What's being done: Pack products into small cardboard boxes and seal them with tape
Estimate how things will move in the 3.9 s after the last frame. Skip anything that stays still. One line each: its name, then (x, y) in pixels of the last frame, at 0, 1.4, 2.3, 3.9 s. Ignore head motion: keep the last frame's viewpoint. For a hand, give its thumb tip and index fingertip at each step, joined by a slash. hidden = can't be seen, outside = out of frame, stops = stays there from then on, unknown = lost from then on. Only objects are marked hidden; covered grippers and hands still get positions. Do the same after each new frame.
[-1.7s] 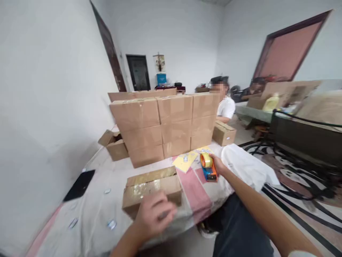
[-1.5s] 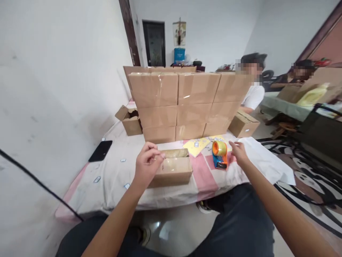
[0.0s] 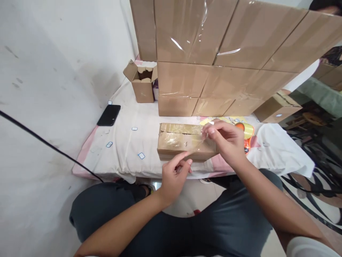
strip of clear tape: (197, 145) (184, 145) (186, 139) hidden
left hand: (191, 161)/(191, 154) (181, 152)/(177, 144) (186, 151)/(177, 144) (184, 144)/(175, 139)
right hand: (210, 128)/(209, 135) (188, 154)/(195, 151) (199, 136)/(201, 135) (200, 132)/(206, 129)

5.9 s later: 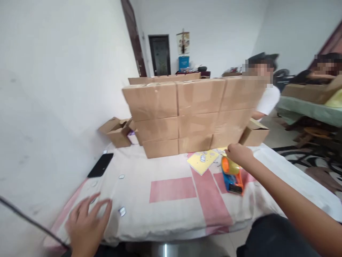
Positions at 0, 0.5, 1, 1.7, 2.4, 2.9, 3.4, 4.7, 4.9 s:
small cardboard box with worn flaps: (118, 133) (113, 132) (108, 135) (122, 173) (144, 187) (140, 184) (138, 186) (141, 187) (153, 186)
purple tissue pack: (133, 137) (128, 135) (128, 135) (163, 200) (179, 234) hidden hidden (158, 166) (158, 166)
right hand: (227, 152)/(227, 154) (125, 143)/(126, 137) (124, 143)/(125, 141) (173, 186)/(176, 184) outside/(157, 219) unknown

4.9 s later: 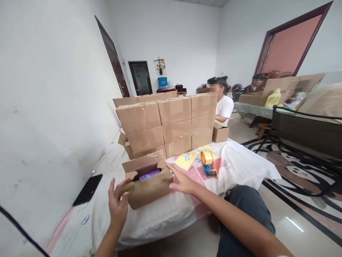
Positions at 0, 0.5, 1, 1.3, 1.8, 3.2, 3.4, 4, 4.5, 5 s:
small cardboard box with worn flaps: (149, 181) (159, 173) (162, 174) (162, 174) (160, 175) (160, 172) stops
orange and blue tape dispenser: (208, 163) (208, 163) (208, 163) (208, 163) (208, 166) (219, 159) (218, 158) (215, 186) (198, 162) (188, 159)
strip of clear tape: hidden hidden hidden hidden hidden (222, 182) (220, 188) (192, 202) (136, 186) (161, 182)
left hand: (127, 190)/(113, 178) (142, 175)/(131, 166) (143, 173)/(145, 169) (141, 169)/(145, 167) (143, 168)/(143, 164) (222, 188)/(216, 202) (220, 204)/(214, 221) (182, 208)/(180, 213) (138, 186)/(138, 191) (158, 189)/(156, 198)
right hand: (168, 189)/(165, 165) (174, 168)/(175, 152) (176, 164)/(174, 158) (194, 149)/(196, 143) (204, 163)/(203, 160) (228, 149)/(223, 158) (229, 145)/(223, 153) (223, 166)/(225, 184) (200, 150)/(201, 156) (170, 176)/(165, 189)

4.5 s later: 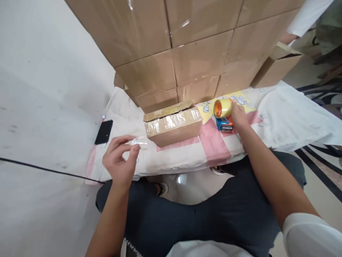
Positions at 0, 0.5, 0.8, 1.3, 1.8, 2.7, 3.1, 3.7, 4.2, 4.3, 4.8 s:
strip of clear tape: (138, 143) (171, 141) (182, 139) (162, 137) (154, 131) (149, 125) (152, 125) (151, 123) (151, 122) stops
left hand: (140, 144)/(141, 149) (166, 149)/(164, 158) (182, 155)/(181, 162) (170, 149)/(171, 149) (165, 147)/(160, 135) (159, 142)/(156, 136) (162, 140)/(158, 134) (163, 137)/(157, 137) (160, 136)/(158, 134) (161, 136)/(159, 134) (158, 136)/(153, 133)
right hand: (233, 97)/(230, 107) (184, 136)/(176, 147) (191, 126)/(190, 125) (148, 127)/(157, 119) (141, 112)/(152, 111) (128, 106)/(144, 103) (135, 108)/(148, 106) (133, 108)/(143, 103) (134, 106)/(143, 102) (134, 104)/(143, 102) (133, 102)/(143, 100)

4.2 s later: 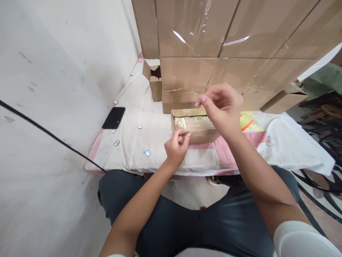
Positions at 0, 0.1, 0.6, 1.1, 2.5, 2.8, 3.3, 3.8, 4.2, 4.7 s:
small cardboard box with worn flaps: (194, 126) (194, 126) (194, 126) (197, 126) (199, 131) (204, 138) (208, 137) (213, 135) (223, 133) (237, 133)
strip of clear tape: (192, 119) (192, 118) (191, 116) (193, 109) hidden hidden hidden hidden hidden hidden
small white label sticker: hidden hidden hidden hidden hidden hidden (265, 117) (254, 121) (256, 118) (276, 127)
left hand: (188, 135)/(184, 132) (189, 135)/(185, 133) (186, 135)/(181, 130) (188, 131)/(180, 122) (182, 135)/(177, 125) (185, 141)/(172, 127) (195, 144)/(175, 132) (193, 141)/(175, 130) (199, 138)/(180, 127) (278, 171)/(281, 169)
right hand: (202, 98)/(202, 98) (202, 97)/(202, 98) (199, 95)/(200, 96) (196, 87)/(200, 89) (235, 137)/(226, 114) (223, 166)/(240, 132) (264, 116)/(260, 112) (255, 123)/(251, 120) (254, 121)/(250, 121) (280, 125)/(277, 127)

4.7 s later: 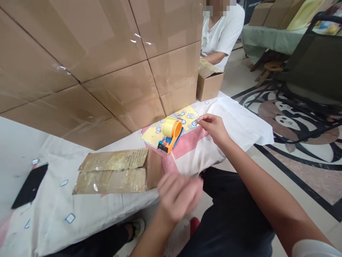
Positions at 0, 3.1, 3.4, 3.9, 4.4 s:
small cardboard box with worn flaps: (119, 171) (119, 171) (119, 171) (119, 171) (113, 180)
small white label sticker: (196, 123) (174, 150) (159, 161) (155, 168) (153, 169)
right hand: (196, 121)/(198, 121) (176, 153)/(178, 156) (163, 164)/(164, 166) (159, 175)/(157, 174) (161, 192)/(150, 170)

